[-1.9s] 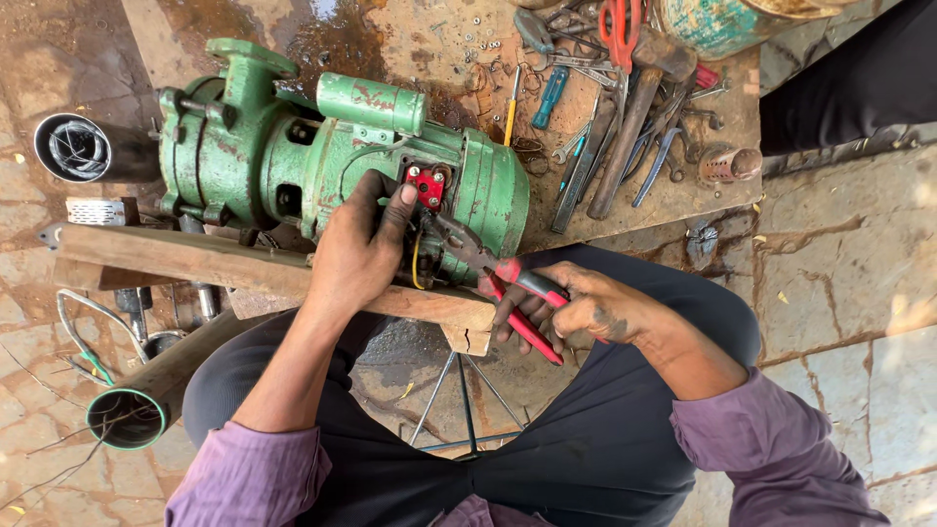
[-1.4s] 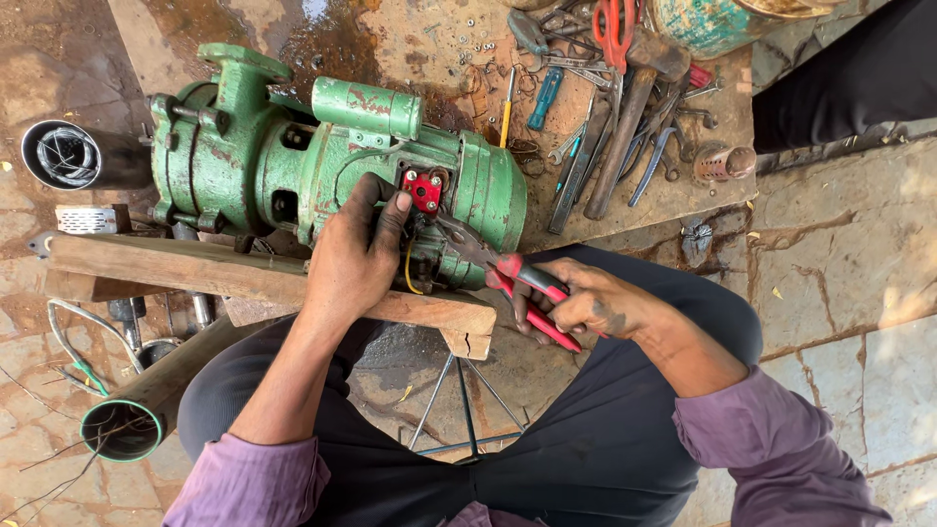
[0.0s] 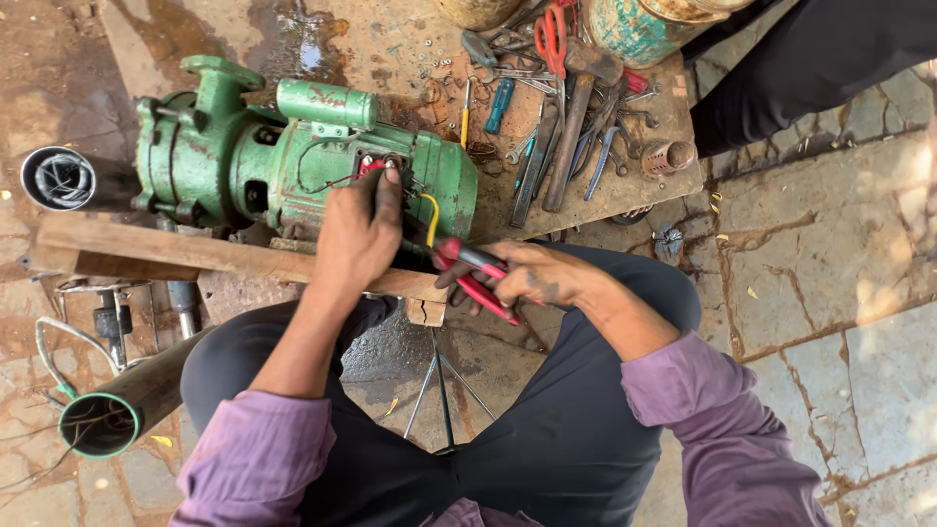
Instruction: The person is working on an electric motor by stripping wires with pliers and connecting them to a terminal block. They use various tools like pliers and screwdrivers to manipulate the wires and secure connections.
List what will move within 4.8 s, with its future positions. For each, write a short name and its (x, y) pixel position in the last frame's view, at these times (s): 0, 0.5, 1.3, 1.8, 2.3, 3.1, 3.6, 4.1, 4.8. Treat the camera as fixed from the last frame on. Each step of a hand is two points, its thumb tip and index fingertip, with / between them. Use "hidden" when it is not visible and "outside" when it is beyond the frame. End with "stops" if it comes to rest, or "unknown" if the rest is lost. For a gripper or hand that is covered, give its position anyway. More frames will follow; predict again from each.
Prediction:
red-handled pliers: (454, 255) (555, 188) (477, 253) (467, 260) (468, 251) (464, 247) (458, 248) (459, 244) (445, 226)
short yellow wire: (433, 215) (395, 215) (368, 225) (386, 234) (401, 232) (407, 232) (406, 236) (408, 239) (393, 230)
left hand: (395, 175)/(393, 194) (376, 167)/(378, 185) (375, 166)/(398, 196) (383, 172)/(394, 196) (390, 172)/(385, 182) (396, 176)/(391, 179) (398, 184)/(394, 183) (399, 183)/(394, 187) (387, 165)/(373, 158)
right hand: (505, 298)/(449, 284) (579, 259)/(545, 195) (524, 300)/(476, 271) (526, 305)/(463, 289) (524, 304)/(458, 276) (513, 303)/(453, 263) (498, 297)/(466, 273) (491, 290)/(469, 272) (472, 277)/(469, 268)

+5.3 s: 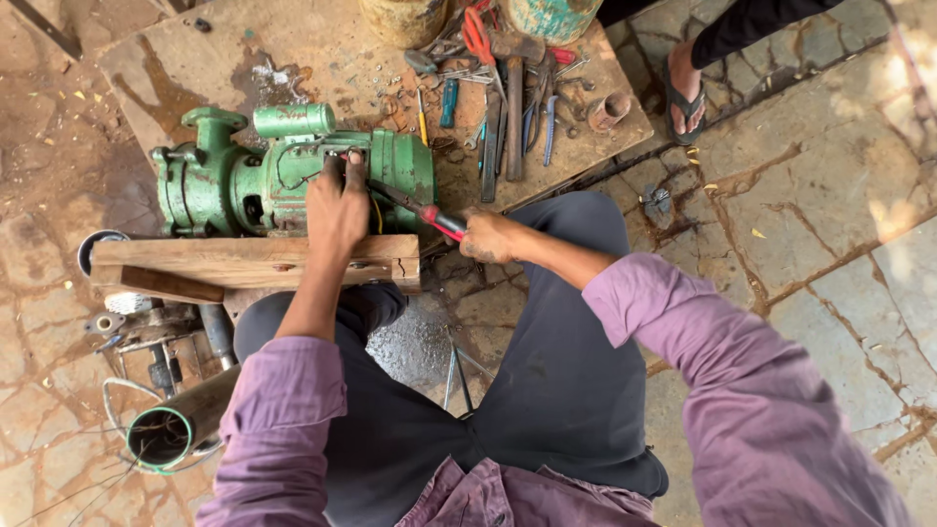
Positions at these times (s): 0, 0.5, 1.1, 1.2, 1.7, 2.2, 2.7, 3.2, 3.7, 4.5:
red-handled pliers: (429, 215) (413, 209) (417, 204) (420, 204) (421, 203) (422, 216) (422, 212) (442, 194) (441, 187) (446, 174)
short yellow wire: (378, 214) (364, 210) (359, 207) (361, 208) (364, 212) (369, 217) (367, 213) (340, 203) hidden hidden
left hand: (353, 155)/(344, 166) (345, 166)/(329, 175) (337, 158)/(325, 187) (339, 157)/(325, 186) (345, 155)/(329, 183) (351, 167)/(339, 193) (339, 149)/(329, 189) (327, 138)/(329, 180) (350, 146)/(342, 173) (372, 156)/(367, 200)
right hand: (464, 243)/(451, 230) (454, 237)/(450, 225) (466, 232)/(457, 211) (469, 232)/(460, 210) (466, 231)/(458, 183) (462, 249)/(454, 236) (461, 242)/(450, 228) (481, 229)/(454, 228) (480, 225)/(446, 217) (485, 213)/(447, 208)

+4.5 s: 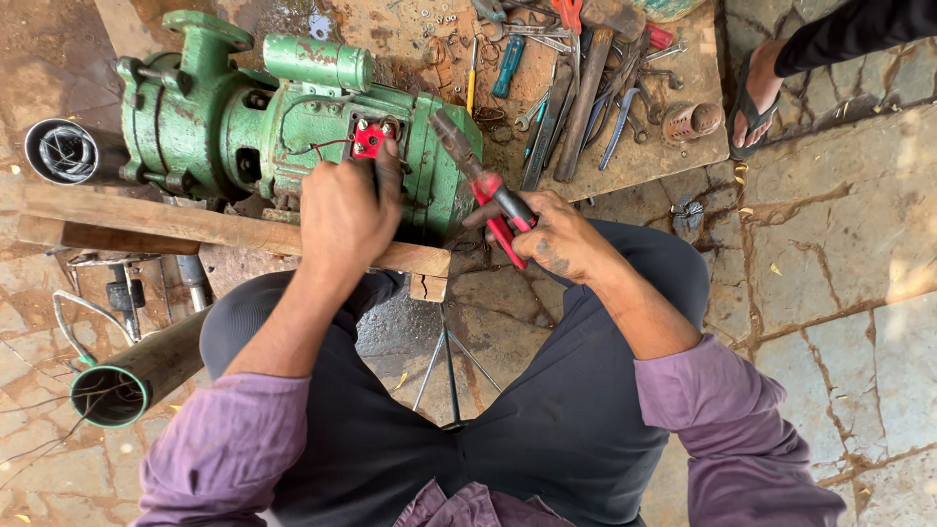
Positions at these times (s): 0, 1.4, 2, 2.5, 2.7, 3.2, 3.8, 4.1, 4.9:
red-handled pliers: (486, 184) (472, 184) (449, 107) (452, 90) (468, 65) (508, 112) (488, 173) (490, 166) (484, 187)
short yellow wire: hidden (415, 197) (417, 167) (425, 162) (431, 150) (427, 136) (441, 141) (436, 140) (412, 139)
left hand: (397, 143)/(378, 194) (381, 133)/(401, 175) (399, 163)/(415, 175) (413, 169)/(419, 176) (414, 175)/(412, 172) (371, 127)/(392, 180) (394, 125)/(391, 187) stops
right hand: (523, 249)/(476, 225) (500, 245)/(466, 212) (425, 168)/(445, 173) (418, 150)/(440, 148) (430, 127)/(454, 132) (497, 173)/(494, 145) (523, 218)/(497, 179) (528, 210)/(491, 168) (518, 226)/(497, 187)

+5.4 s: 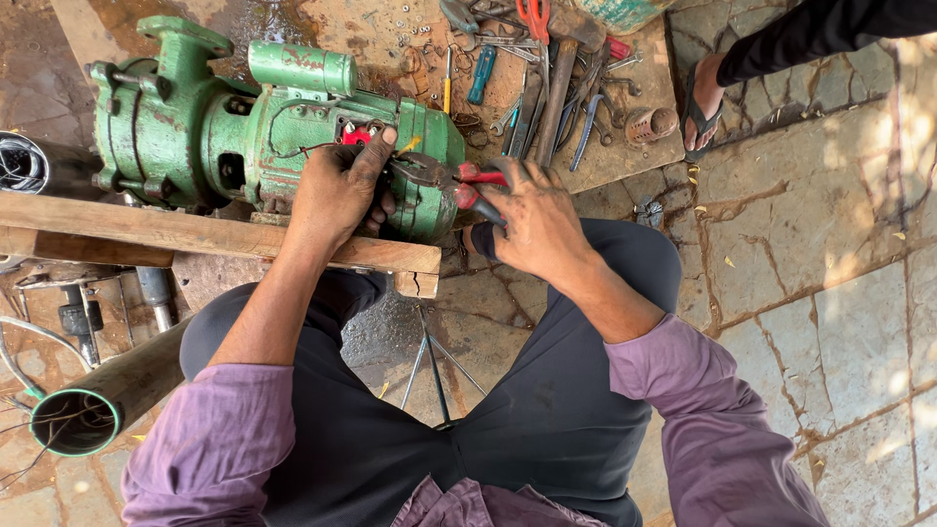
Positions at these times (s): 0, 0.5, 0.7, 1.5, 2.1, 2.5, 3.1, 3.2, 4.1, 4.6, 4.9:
red-handled pliers: (467, 186) (465, 207) (463, 216) (461, 211) (460, 205) (452, 221) (515, 177) (517, 171) (473, 229) (462, 221) (460, 219)
short yellow wire: (411, 143) (427, 146) (441, 142) (429, 148) (418, 139) (432, 136) (513, 113) (509, 114) (479, 125) stops
left hand: (391, 134)/(388, 184) (394, 142)/(392, 187) (388, 144)/(391, 187) (383, 138)/(373, 170) (386, 130)/(381, 164) (370, 135)/(372, 169) (363, 122)/(360, 168) (366, 125)/(362, 172) (374, 120)/(367, 172) (381, 128)/(368, 171) (388, 141)/(376, 179)
right hand: (484, 231)/(481, 192) (501, 247)/(488, 248) (496, 259)/(471, 247) (485, 254)/(472, 248) (490, 248)/(474, 236) (479, 264)/(473, 269) (527, 224)/(502, 190) (531, 221)/(504, 182) (515, 271)/(468, 256) (498, 268)/(461, 244) (497, 265)/(466, 247)

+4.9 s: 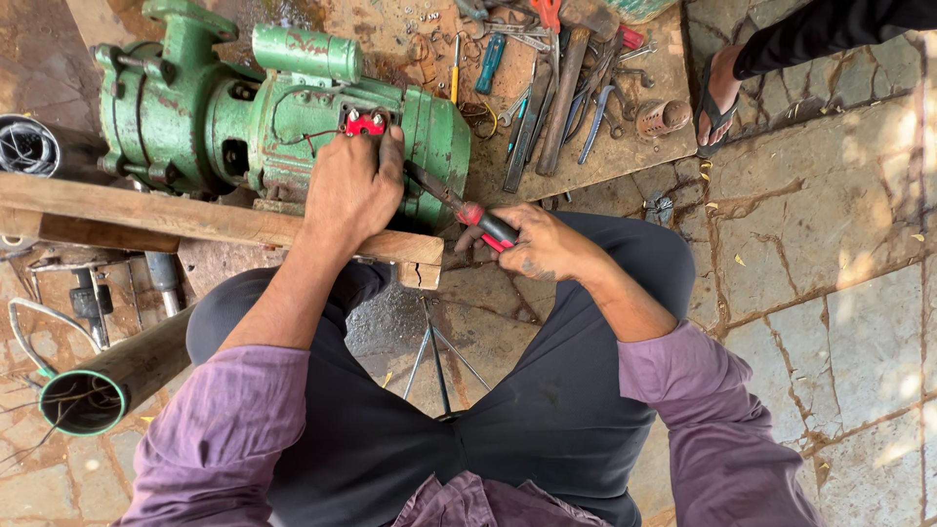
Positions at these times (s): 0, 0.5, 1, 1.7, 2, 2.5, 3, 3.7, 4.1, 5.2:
red-handled pliers: (468, 214) (468, 194) (458, 184) (456, 188) (460, 188) (466, 178) (478, 174) (474, 214) (458, 204) (450, 213)
left hand: (396, 133)/(384, 172) (393, 149)/(373, 167) (379, 132)/(358, 164) (379, 133)/(359, 165) (381, 135)/(361, 168) (380, 135)/(356, 157) (368, 119)/(349, 149) (364, 126)/(352, 169) (365, 142)/(358, 173) (365, 144)/(354, 162)
right hand: (505, 261)/(474, 243) (503, 229)/(504, 218) (504, 217)/(492, 199) (507, 222)/(503, 203) (507, 224)/(503, 195) (513, 206)/(517, 151) (540, 210)/(534, 156) (523, 262)/(476, 244) (518, 247)/(459, 234) (499, 263)/(479, 263)

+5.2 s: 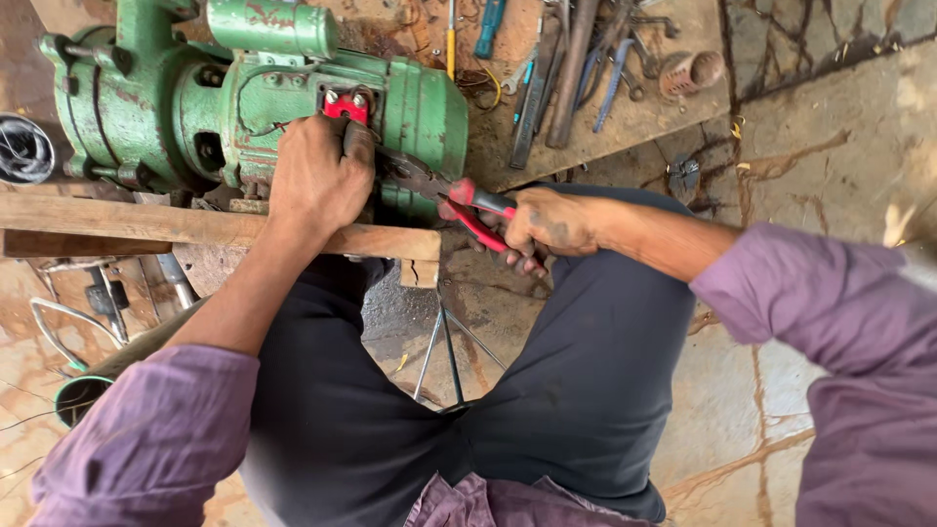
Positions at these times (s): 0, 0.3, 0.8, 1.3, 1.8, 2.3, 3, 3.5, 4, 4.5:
red-handled pliers: (458, 196) (447, 194) (443, 191) (481, 206) (540, 162) (549, 153) (556, 152) (534, 168) (553, 164) (494, 185)
left hand: (359, 126)/(350, 146) (359, 115)/(343, 144) (353, 115)/(332, 133) (372, 122)/(330, 167) (363, 117)/(359, 132) (370, 106)/(352, 142) (366, 146)/(368, 151) (432, 202)/(396, 155) (435, 186)/(398, 152) (434, 183)/(401, 155)
right hand: (513, 249)/(491, 248) (494, 248)/(478, 249) (485, 237)/(475, 238) (520, 243)/(486, 223) (554, 214)/(534, 191) (571, 214)/(544, 178) (554, 212)/(538, 180) (542, 224)/(519, 199) (537, 216)/(570, 165) (515, 246)/(502, 208)

